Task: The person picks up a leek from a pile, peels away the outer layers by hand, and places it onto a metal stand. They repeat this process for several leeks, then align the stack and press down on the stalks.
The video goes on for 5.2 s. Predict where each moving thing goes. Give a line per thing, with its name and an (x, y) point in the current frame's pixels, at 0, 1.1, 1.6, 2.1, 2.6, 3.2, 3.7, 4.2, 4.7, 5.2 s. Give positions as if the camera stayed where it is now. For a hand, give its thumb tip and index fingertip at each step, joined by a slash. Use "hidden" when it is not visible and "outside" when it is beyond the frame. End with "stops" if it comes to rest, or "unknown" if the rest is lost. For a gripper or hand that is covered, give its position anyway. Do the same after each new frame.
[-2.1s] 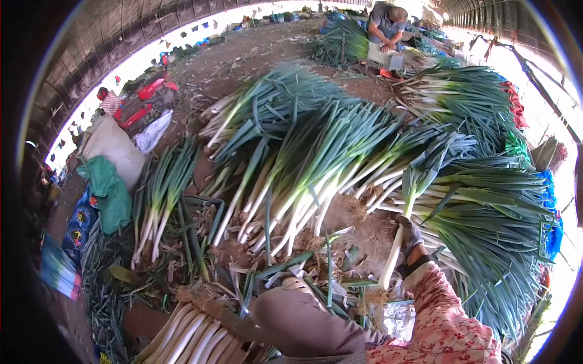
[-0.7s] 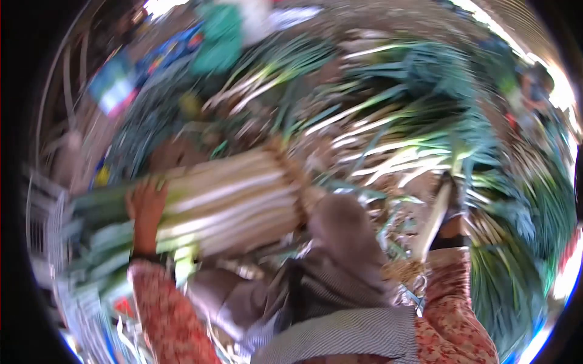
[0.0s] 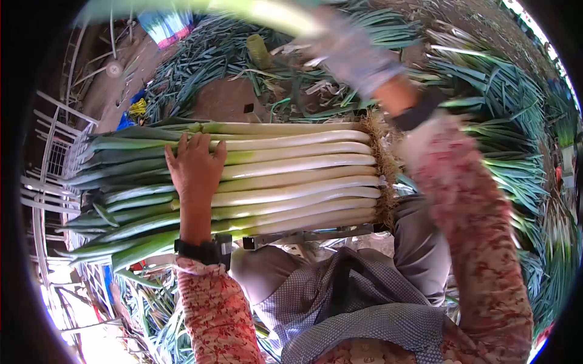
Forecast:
long leek with white stalk and green leaves: (251, 9) (230, 131) (224, 133) (218, 134) (219, 131) (196, 133) stops
left hand: (220, 144)/(205, 137) (202, 131)/(191, 121) (202, 129)/(191, 122) (202, 128)/(193, 127) (203, 125)/(196, 126) (184, 120)/(180, 122) (139, 127)/(138, 127) (142, 140)/(141, 142) (135, 116)/(133, 113) (89, 211)/(71, 209)
right hand: (313, 50)/(305, 35) (258, 132)/(257, 122) (340, 132)/(340, 125) (337, 133)/(341, 128) (316, 138)/(319, 120) (264, 157)/(263, 129) (264, 157)/(261, 128) (263, 159)/(257, 128) (265, 157)/(260, 129) (264, 154)/(261, 129)

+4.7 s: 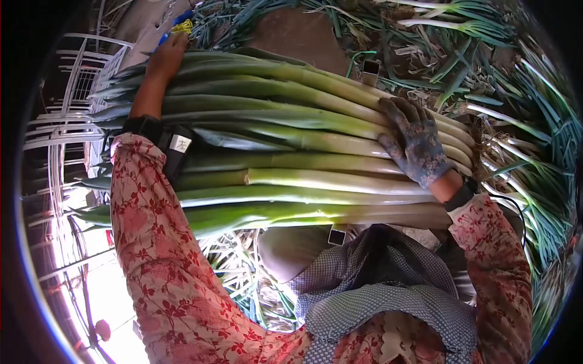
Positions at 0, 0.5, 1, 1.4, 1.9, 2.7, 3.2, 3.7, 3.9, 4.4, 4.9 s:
left hand: (186, 36)/(183, 33) (109, 203)/(79, 196) (166, 233)/(160, 236) (158, 196)/(146, 200) (156, 164)/(145, 156) (159, 180)/(164, 167) (168, 224)/(152, 221) (304, 176)/(298, 149) (304, 177)/(296, 149) (362, 147)/(357, 107) (367, 101)/(350, 82)
right hand: (383, 137)/(388, 101) (384, 134)/(388, 101) (385, 132)/(385, 100) (385, 133)/(385, 101) (385, 129)/(383, 97) (384, 135)/(384, 102) (387, 134)/(392, 100) (388, 137)/(395, 101) (390, 136)/(400, 99) (395, 137)/(407, 104) (445, 136)/(442, 115)

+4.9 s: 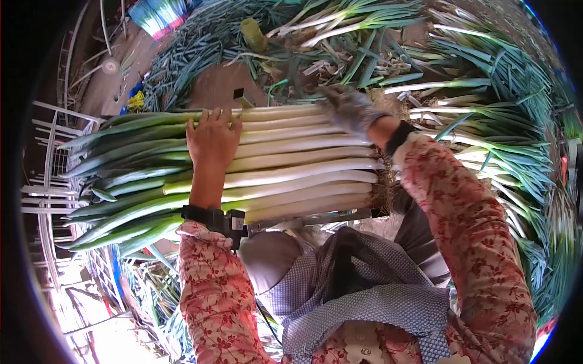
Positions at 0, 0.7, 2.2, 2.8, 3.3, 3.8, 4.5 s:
left hand: (235, 120)/(225, 112) (232, 120)/(225, 109) (232, 118)/(224, 108) (231, 117)/(223, 110) (229, 119)/(221, 112) (239, 160)/(232, 139) (275, 199)/(256, 179)
right hand: (319, 118)/(313, 104) (404, 125)/(407, 110) (273, 194)/(266, 176) (261, 177)/(265, 172) (357, 144)/(360, 140) (368, 159)/(363, 148) (364, 156)/(366, 145)

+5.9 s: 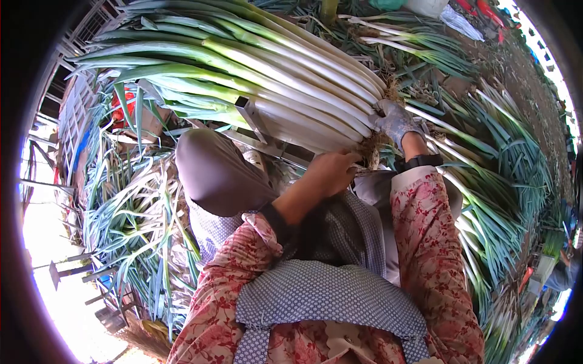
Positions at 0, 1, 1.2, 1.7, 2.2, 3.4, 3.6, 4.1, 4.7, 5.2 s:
left hand: (353, 173)/(356, 157) (323, 93)/(298, 71) (324, 90)/(296, 66) (325, 94)/(298, 71) (330, 101)/(303, 71) (321, 97)/(295, 67) (321, 99)/(297, 69) (337, 114)/(325, 89) (316, 89)/(307, 80) (330, 86)/(323, 88)
right hand: (370, 117)/(376, 110) (381, 103)/(382, 101) (381, 104)/(383, 102) stops

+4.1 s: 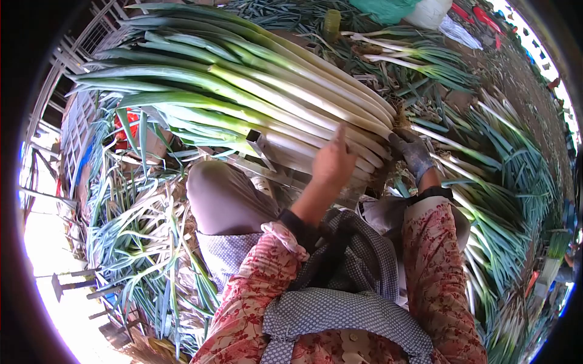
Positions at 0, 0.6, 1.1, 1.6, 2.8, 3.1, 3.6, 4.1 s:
left hand: (349, 146)/(336, 120) (329, 121)/(319, 111) (342, 119)/(335, 120) (337, 129)/(331, 104) (320, 109)/(319, 86) (320, 108)/(320, 86) (276, 115)/(262, 93) (261, 114)/(258, 100)
right hand: (390, 136)/(390, 133) (390, 137)/(390, 134) (389, 137)/(388, 134) (384, 142)/(386, 132) (380, 123)/(387, 107) (365, 123)/(369, 105) (373, 104)/(379, 89) (358, 95)/(362, 87)

